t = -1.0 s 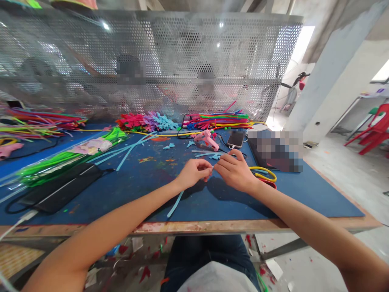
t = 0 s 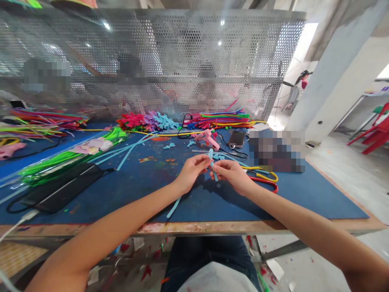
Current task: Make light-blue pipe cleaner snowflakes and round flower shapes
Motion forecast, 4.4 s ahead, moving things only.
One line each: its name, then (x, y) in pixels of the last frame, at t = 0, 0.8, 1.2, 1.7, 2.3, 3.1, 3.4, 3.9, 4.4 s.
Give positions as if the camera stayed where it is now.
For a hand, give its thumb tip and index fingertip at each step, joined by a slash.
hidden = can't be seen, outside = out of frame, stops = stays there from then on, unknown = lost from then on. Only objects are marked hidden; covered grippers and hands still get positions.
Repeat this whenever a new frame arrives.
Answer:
small light-blue pipe cleaner snowflake: (213, 162) (210, 167) (211, 163) (215, 166) (216, 162) (213, 162) (212, 163) (217, 166) (219, 168)
left hand: (212, 161)/(212, 163) (213, 161)/(211, 162) (214, 162)/(213, 164) (217, 171)/(216, 175) (215, 170)/(214, 165) (210, 160)/(207, 159) (213, 166)/(209, 165) (211, 175)/(217, 171) (211, 174)/(215, 175)
right hand: (213, 167)/(212, 171) (216, 176)/(208, 169) (218, 167)/(215, 166) (217, 168)/(220, 164) (219, 164)/(222, 159) (218, 166)/(223, 159) (215, 167)/(215, 172) (220, 169)/(225, 171) (217, 173)/(221, 174)

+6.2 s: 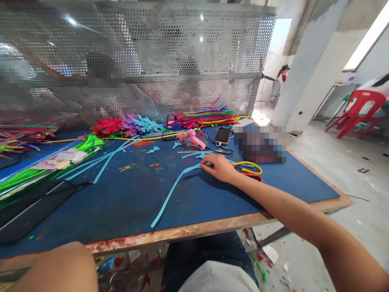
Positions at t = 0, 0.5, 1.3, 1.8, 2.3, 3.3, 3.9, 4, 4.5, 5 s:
small light-blue pipe cleaner snowflake: (207, 164) (207, 164) (198, 157) (203, 167) (196, 164) (202, 166) stops
right hand: (203, 166)/(202, 167) (202, 167)/(201, 168) (202, 163)/(202, 168) (203, 164)/(205, 164) (202, 171)/(199, 170) (201, 169)/(204, 170) (200, 169)/(203, 172) (201, 168)/(204, 170) (203, 164)/(202, 168) (202, 165)/(207, 161)

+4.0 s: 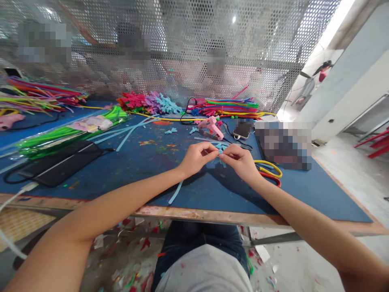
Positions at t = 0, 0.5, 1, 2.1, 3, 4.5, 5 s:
left hand: (219, 153)/(218, 156) (220, 152)/(221, 153) (220, 152)/(222, 152) (219, 154)/(219, 153) (218, 151)/(214, 147) (219, 152)/(214, 149) (220, 158)/(217, 152)
right hand: (220, 156)/(222, 160) (223, 153)/(220, 157) (222, 154)/(226, 151) (222, 159)/(214, 153) (223, 159)/(215, 156) (221, 157)/(222, 156) (220, 158)/(218, 155)

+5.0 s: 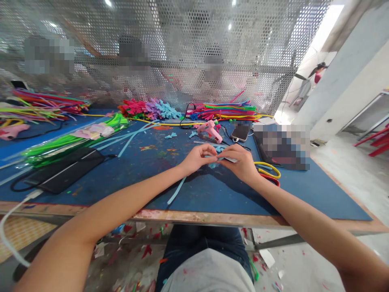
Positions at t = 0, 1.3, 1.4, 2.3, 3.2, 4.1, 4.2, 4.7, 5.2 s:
left hand: (219, 160)/(216, 155) (218, 156)/(217, 153) (218, 157)/(217, 153) (220, 167)/(216, 167) (219, 158)/(216, 162) (218, 156)/(216, 159) (218, 156)/(216, 159) (221, 157)/(219, 159) (222, 160)/(217, 165)
right hand: (219, 161)/(217, 158) (221, 154)/(221, 156) (221, 154)/(220, 156) (219, 161)/(219, 163) (219, 158)/(220, 161) (223, 163)/(217, 158) (223, 164)/(219, 161) (225, 159)/(222, 159) (226, 164)/(224, 164)

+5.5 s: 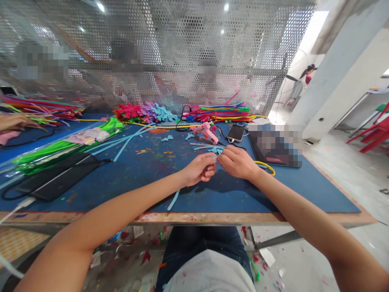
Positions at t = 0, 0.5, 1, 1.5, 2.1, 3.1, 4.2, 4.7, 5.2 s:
small light-blue pipe cleaner snowflake: (216, 161) (216, 161) (212, 165) (213, 145) (211, 150) (211, 151) (185, 138) (181, 147) (181, 147)
left hand: (220, 159)/(211, 164) (218, 160)/(212, 169) (212, 171)/(206, 174) (210, 155)/(208, 138) (211, 151)/(210, 149) (207, 147)/(210, 151) (194, 135)/(195, 131) (180, 134)/(181, 141) (168, 140)/(169, 140)
right hand: (219, 162)/(221, 165) (220, 163)/(218, 166) (214, 162)/(220, 169) (219, 153)/(220, 158) (215, 159)/(213, 160) (211, 159)/(212, 164) (234, 137)/(230, 154) (233, 137)/(230, 153) (228, 142)/(228, 158)

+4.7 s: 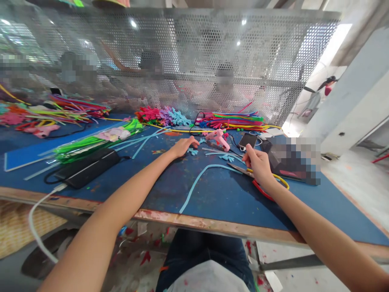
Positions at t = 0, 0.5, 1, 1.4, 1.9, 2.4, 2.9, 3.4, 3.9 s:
long light-blue pipe cleaner: (199, 175) (199, 175) (199, 175) (199, 175) (204, 181) (205, 151) (203, 164) (214, 170) (210, 162)
left hand: (194, 139)/(195, 145) (182, 143)/(183, 142) (193, 145)/(196, 137) (195, 146)/(193, 148) (214, 163)/(221, 154) (200, 137)/(211, 142) (191, 134)/(197, 138) (225, 154)/(226, 161) (225, 150)/(223, 158)
right hand: (248, 146)/(243, 161) (242, 150)/(240, 165) (249, 145)/(245, 160) (249, 146)/(250, 155) (231, 165)/(229, 168) (236, 159)/(236, 159) (233, 159)/(234, 159) (227, 153)/(229, 157) (225, 155)/(227, 157)

